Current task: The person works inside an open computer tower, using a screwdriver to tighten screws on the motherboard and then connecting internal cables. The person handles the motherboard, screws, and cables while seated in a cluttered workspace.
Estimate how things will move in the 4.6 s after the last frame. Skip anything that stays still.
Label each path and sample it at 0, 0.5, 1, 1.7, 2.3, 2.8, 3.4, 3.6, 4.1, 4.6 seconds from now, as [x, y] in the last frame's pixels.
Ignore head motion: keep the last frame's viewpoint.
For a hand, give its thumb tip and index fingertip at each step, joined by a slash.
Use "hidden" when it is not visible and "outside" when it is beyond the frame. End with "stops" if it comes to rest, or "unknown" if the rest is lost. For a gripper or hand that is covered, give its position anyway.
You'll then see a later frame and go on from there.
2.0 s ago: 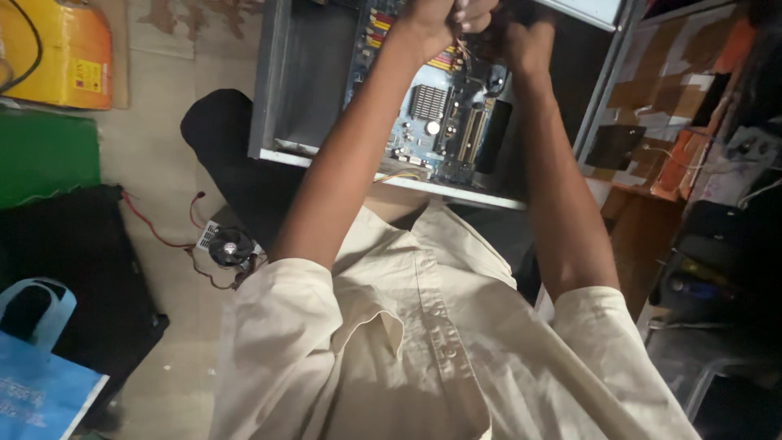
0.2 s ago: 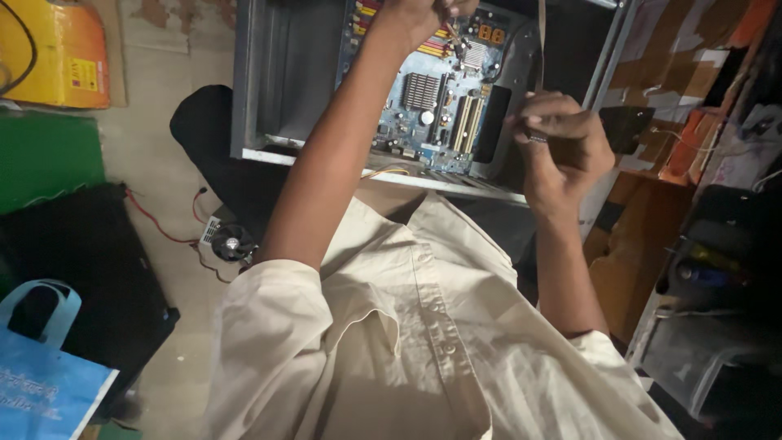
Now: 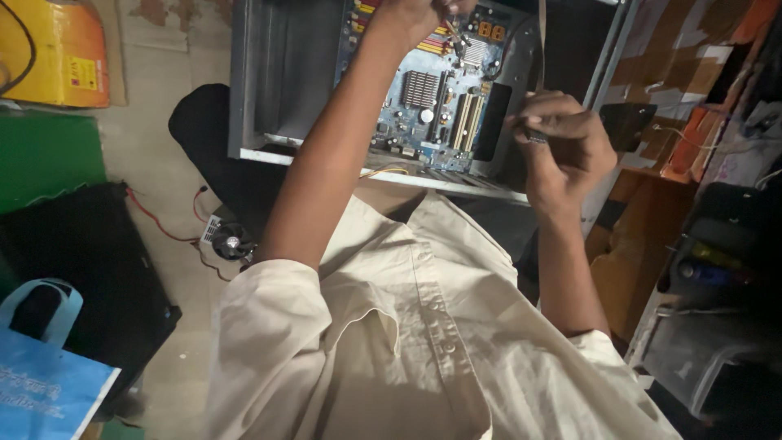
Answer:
flat grey cable with black connector: [541, 73] [547, 75] [562, 69] [599, 33] [602, 31] [592, 38] [585, 62] [586, 65] [587, 68] [576, 84]
bundle of thin pale wires: hidden hidden [453, 20] [448, 24] [460, 21] [440, 9] [406, 9] [404, 9] [392, 8] hidden
right hand: [528, 122]/[542, 129] [534, 125]/[544, 126] [541, 115]/[544, 116] [582, 56]/[590, 72] [588, 54]/[593, 61] [591, 68]/[603, 70] [569, 101]/[576, 98] [568, 104]/[572, 103] [561, 110]/[568, 111] [582, 91]/[583, 88]

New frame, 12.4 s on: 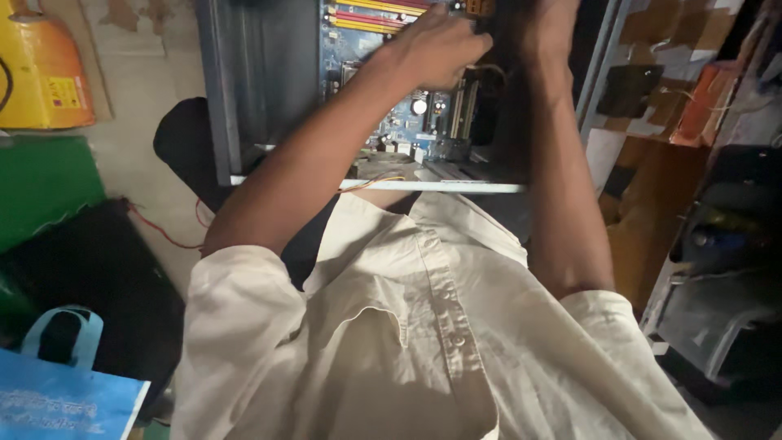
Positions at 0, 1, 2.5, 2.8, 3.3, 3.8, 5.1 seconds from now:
flat grey cable with black connector: hidden [503, 21] [530, 60] hidden hidden hidden [528, 25]
bundle of thin pale wires: hidden [489, 78] [498, 84] [512, 113] [411, 85] [449, 159] [453, 138]
left hand: [456, 64]/[471, 50] [465, 76]/[480, 12] [510, 59]/[526, 17] [552, 73]/[554, 52] [422, 25]/[397, 50] [451, 163]/[437, 164] [435, 137]/[426, 133]
right hand: [525, 1]/outside [482, 138]/[491, 126] [528, 106]/[526, 91] outside [518, 42]/[516, 24] [425, 95]/[424, 82] [515, 71]/[520, 68]

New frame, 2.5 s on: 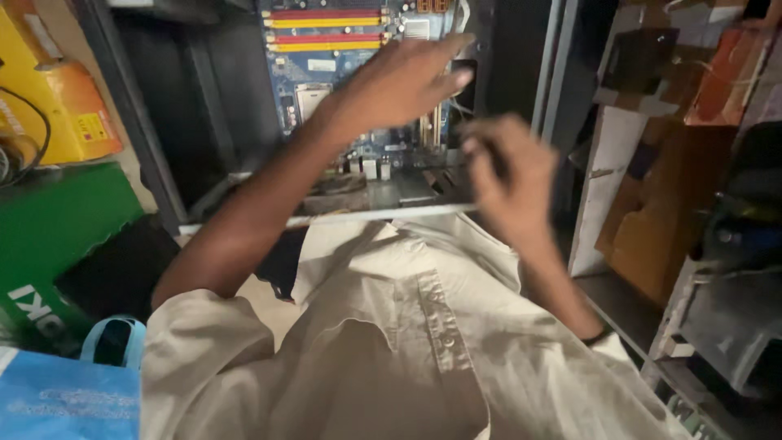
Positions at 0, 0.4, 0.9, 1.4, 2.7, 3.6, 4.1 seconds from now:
flat grey cable with black connector: [469, 92] hidden hidden hidden [463, 55] [498, 13] [501, 12]
bundle of thin pale wires: [457, 108] [448, 156] [364, 121] [394, 204] [402, 178] [407, 177] [409, 165]
left hand: [464, 81]/[478, 33] [478, 115]/[483, 88] [359, 64]/[346, 87] [391, 211]/[387, 207] [383, 180]/[372, 177] [367, 188]/[363, 186] [374, 174]/[362, 175]
right hand: [474, 140]/[469, 124] [528, 15]/[541, 20] [469, 63]/[465, 44] [394, 120]/[394, 105] [455, 104]/[460, 101] [466, 64]/[468, 49] [479, 59]/[482, 46]

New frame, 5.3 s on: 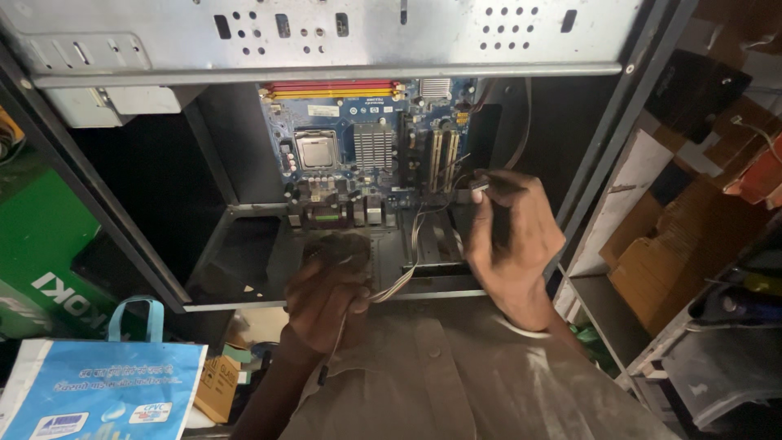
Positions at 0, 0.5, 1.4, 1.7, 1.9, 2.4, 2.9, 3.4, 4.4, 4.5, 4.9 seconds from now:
flat grey cable with black connector: [522, 144] [519, 165] hidden hidden hidden hidden hidden hidden hidden hidden hidden
bundle of thin pale wires: [406, 274] [405, 279] [375, 334] [370, 338] [407, 281] [472, 173] [471, 166] [470, 163] [405, 208] [402, 203] [409, 187]
left hand: [374, 289]/[359, 290] [360, 287]/[357, 278] [362, 301]/[355, 289] [375, 311]/[368, 296] [398, 299]/[377, 275] [440, 224]/[431, 204] [441, 216]/[437, 193] [441, 216]/[436, 193] [382, 155]/[384, 135] [379, 151]/[377, 134] unknown
right hand: [484, 189]/[491, 187] [488, 204]/[495, 201] [386, 366]/[392, 356] [363, 386]/[372, 382] [420, 263]/[425, 256] [486, 67]/[491, 49] [473, 54]/[478, 49] [473, 61]/[475, 49] [484, 140]/[486, 117] [486, 157]/[492, 131] [457, 183]/[453, 172]

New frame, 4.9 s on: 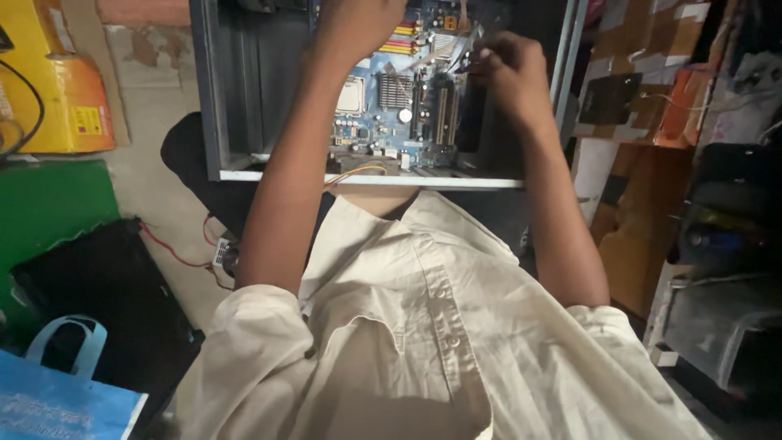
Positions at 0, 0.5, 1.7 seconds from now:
bundle of thin pale wires: [440, 64] [447, 52] [460, 69]
right hand: [483, 45]/[477, 45] outside [513, 19]/[509, 15]

